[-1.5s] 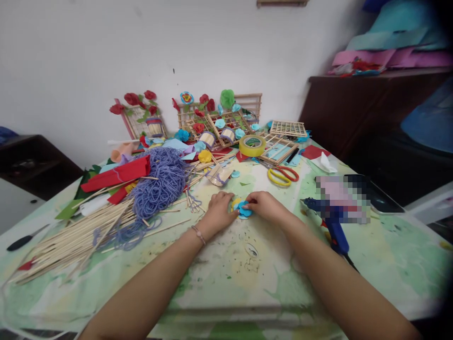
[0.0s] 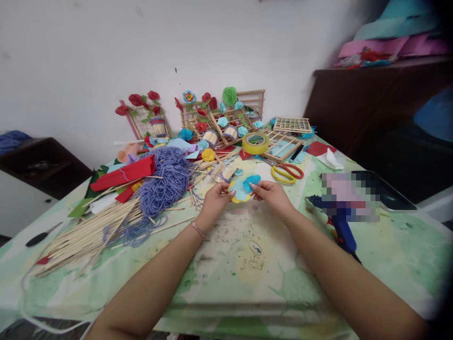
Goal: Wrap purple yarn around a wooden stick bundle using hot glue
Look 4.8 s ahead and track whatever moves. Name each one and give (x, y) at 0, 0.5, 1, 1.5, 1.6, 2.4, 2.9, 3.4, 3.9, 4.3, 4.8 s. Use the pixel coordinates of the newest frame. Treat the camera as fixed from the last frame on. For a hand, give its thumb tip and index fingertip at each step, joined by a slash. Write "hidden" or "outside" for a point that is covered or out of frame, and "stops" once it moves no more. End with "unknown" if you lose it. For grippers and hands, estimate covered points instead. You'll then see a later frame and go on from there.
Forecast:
yellow paper flower cutout: (240, 195) (243, 198) (243, 201) (239, 200) (239, 200) (237, 201) (241, 203) stops
bright blue paper flower cutout: (248, 185) (245, 193) (243, 196) (240, 195) (240, 197) (240, 198) (243, 200) (243, 200) (243, 200) (244, 201) (251, 189)
pale blue paper flower cutout: (239, 172) (239, 172) (239, 172) (239, 172) (239, 172) (238, 193) (242, 193) (240, 196) (242, 195) (244, 196) (241, 193)
left hand: (238, 192)/(232, 189) (242, 196)/(236, 189) (244, 195)/(242, 194) (242, 194)/(237, 199) (242, 194)/(238, 199) (243, 198)/(240, 198) (243, 195)/(244, 197) (248, 201)/(246, 197) (247, 205)/(245, 196) (248, 207)/(246, 195) (246, 202)/(243, 194)
right hand: (248, 186)/(253, 193) (244, 193)/(246, 196) (244, 196)/(248, 199) (241, 170)/(242, 170) (237, 166)/(238, 163) (241, 195)/(243, 194) (245, 195)/(247, 190) (247, 191)/(248, 189) (247, 202)/(243, 190) (248, 197)/(251, 197) (255, 185)/(258, 188)

